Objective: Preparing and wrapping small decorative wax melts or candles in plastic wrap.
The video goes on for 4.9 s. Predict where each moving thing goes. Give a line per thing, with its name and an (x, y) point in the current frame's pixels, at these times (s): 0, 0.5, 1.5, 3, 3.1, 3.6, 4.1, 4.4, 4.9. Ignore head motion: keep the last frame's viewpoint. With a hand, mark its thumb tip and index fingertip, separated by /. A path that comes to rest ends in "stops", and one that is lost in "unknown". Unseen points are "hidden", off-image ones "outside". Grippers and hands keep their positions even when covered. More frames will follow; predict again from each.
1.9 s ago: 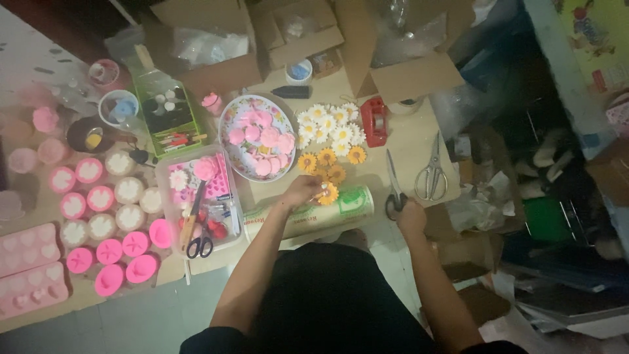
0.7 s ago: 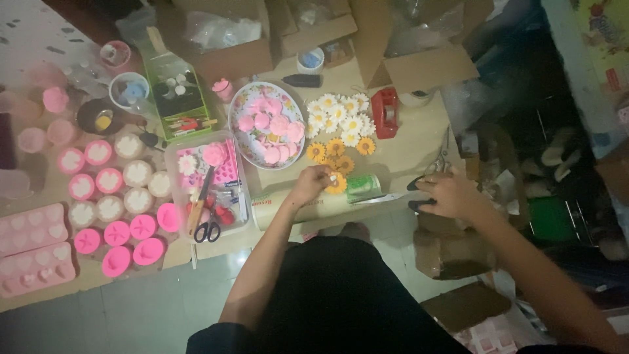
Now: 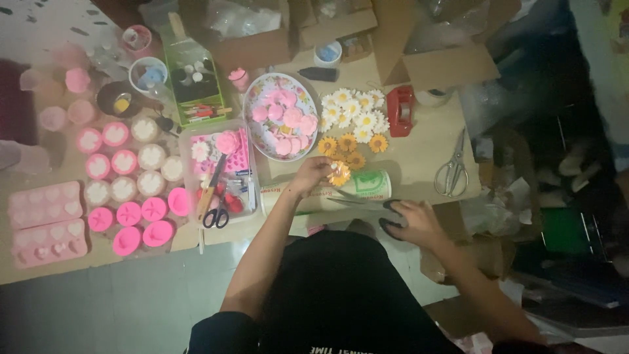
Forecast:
large black-handled scissors: (371, 207) (355, 207) (409, 189) (420, 225) stops
orange wax flower: (338, 174) (340, 168) (354, 148) (376, 179) (389, 176) (413, 193) (389, 164) (373, 156) (357, 167)
left hand: (335, 167)/(338, 167) (335, 162)/(337, 161) (343, 141)/(349, 137) (371, 168)/(379, 172) (382, 165)/(389, 170) (410, 170)/(432, 172) (388, 160)/(398, 155) (373, 156)/(369, 146) (359, 169)/(359, 156)
right hand: (388, 228)/(390, 205) (369, 229)/(372, 210) (409, 201)/(418, 196) (382, 167)/(393, 160) (390, 163)/(403, 155) (425, 177)/(428, 162) (420, 158)/(414, 136) (419, 154)/(412, 143) (402, 164)/(411, 166)

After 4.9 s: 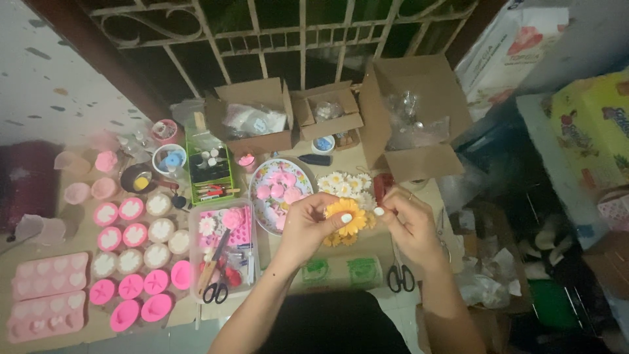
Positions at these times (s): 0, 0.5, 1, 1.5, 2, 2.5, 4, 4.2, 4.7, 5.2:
orange wax flower: (346, 216) (356, 206) (363, 216) (357, 210) (364, 203) (350, 208) (356, 221) (357, 220) (350, 205) (357, 211)
left hand: (348, 218)/(347, 208) (360, 208)/(357, 199) (362, 216)/(364, 201) (361, 212)/(359, 191) (364, 216)/(350, 172) (356, 213)/(349, 182) (350, 226)/(356, 195) (354, 226)/(358, 205) (344, 209)/(348, 191) (350, 214)/(357, 198)
right hand: (379, 212)/(386, 213) (364, 201)/(365, 201) (360, 206)/(349, 213) (380, 212)/(373, 211) (373, 216)/(373, 200) (367, 212)/(377, 198) (358, 215)/(347, 208) (360, 212)/(347, 209) (376, 220)/(375, 206) (383, 216)/(380, 204)

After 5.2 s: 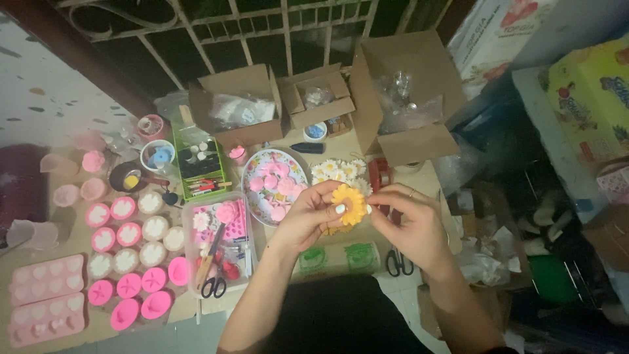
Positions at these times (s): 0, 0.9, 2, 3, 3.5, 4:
roll of plastic wrap: (320, 260) (320, 260) (320, 260) (330, 257) stops
orange wax flower: (348, 205) (342, 197) (367, 223) (400, 191) stops
left hand: (341, 207)/(348, 189) (342, 201)/(337, 187) (335, 236)/(340, 240) (268, 264)/(264, 261) (270, 263)/(270, 268) (277, 261)/(271, 258)
right hand: (374, 210)/(370, 197) (354, 218)/(352, 213) (366, 231)/(372, 215) (393, 230)/(391, 238) (390, 247)/(386, 247) (350, 254)/(348, 234)

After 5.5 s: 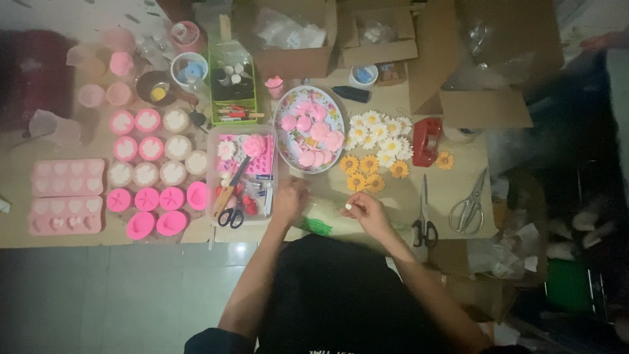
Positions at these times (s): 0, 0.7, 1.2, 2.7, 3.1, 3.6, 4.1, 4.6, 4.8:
orange wax flower: (374, 183) (374, 183) hidden (376, 184) (358, 171) (337, 171) (318, 181) (318, 188) (319, 190)
left hand: (304, 190)/(302, 189) (305, 191)/(307, 187) (298, 191)/(300, 187) (306, 185)/(310, 183) (307, 187)/(313, 184) (307, 176)/(311, 174) (308, 177)/(313, 174) (312, 165)/(318, 162) (318, 169)/(321, 165)
right hand: (350, 206)/(348, 204) (358, 192)/(356, 189) (355, 178)/(354, 175) (364, 193)/(377, 175) (364, 175)/(366, 160) (339, 169)/(338, 161) (322, 177)/(316, 172) (321, 193)/(317, 175) (321, 198)/(322, 165)

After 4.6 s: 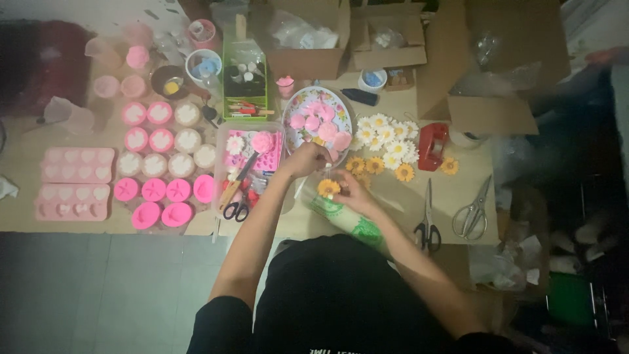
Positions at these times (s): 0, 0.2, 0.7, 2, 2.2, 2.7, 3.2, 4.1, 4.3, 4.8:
large black-handled scissors: (428, 217) (428, 217) (428, 217) (445, 232) (435, 250) (374, 239) (396, 226) (349, 222) (360, 219) (448, 230)
roll of plastic wrap: (352, 220) (351, 222) (356, 222) (369, 232) stops
orange wax flower: (328, 189) (330, 191) (333, 192) (334, 200) (336, 193) (335, 192) (336, 189) (335, 183) (334, 156) (394, 169)
left hand: (324, 166)/(330, 163) (329, 171)/(333, 167) (325, 181)/(328, 173) (330, 197)/(338, 191) (330, 196)/(339, 188) (337, 188)/(335, 188) (335, 187)/(338, 181) (337, 179)/(338, 173) (332, 159)/(337, 155) (384, 161)/(391, 161)
right hand: (333, 194)/(329, 176) (332, 199)/(335, 166) (335, 198)/(334, 182) (437, 246)/(438, 245) (434, 258)/(412, 268) (383, 238)/(356, 259) (401, 243)/(412, 222) (356, 235)/(365, 220) (368, 232)/(376, 219) (431, 238)/(442, 241)

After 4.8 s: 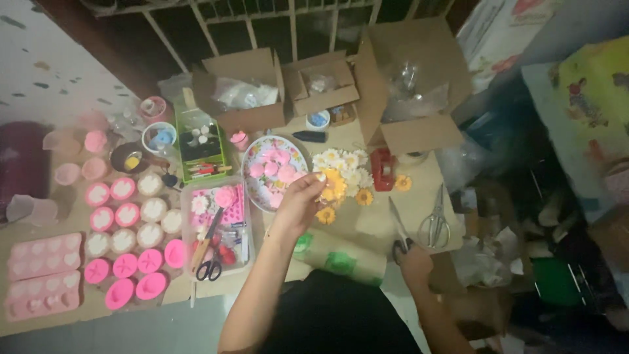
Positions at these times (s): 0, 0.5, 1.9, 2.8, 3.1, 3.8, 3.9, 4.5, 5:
large black-handled scissors: (401, 232) (420, 258) stops
orange wax flower: (331, 185) (357, 184) (387, 247) (371, 200) (374, 201) (377, 197) (375, 193) (381, 201) (392, 190)
left hand: (320, 180)/(327, 179) (346, 175)/(353, 177) (383, 231)/(392, 217) (375, 207)/(379, 198) (374, 204)/(375, 190) (377, 206)/(381, 188) (377, 202)/(380, 185) (381, 206)/(389, 189) (387, 202)/(384, 156)
right hand: (398, 248)/(409, 249) (383, 200)/(379, 180) (394, 233)/(390, 216) (412, 209)/(410, 196) (392, 211)/(406, 203) (394, 193)/(397, 189) (387, 189)/(390, 183) (379, 204)/(372, 206) (401, 200)/(399, 189)

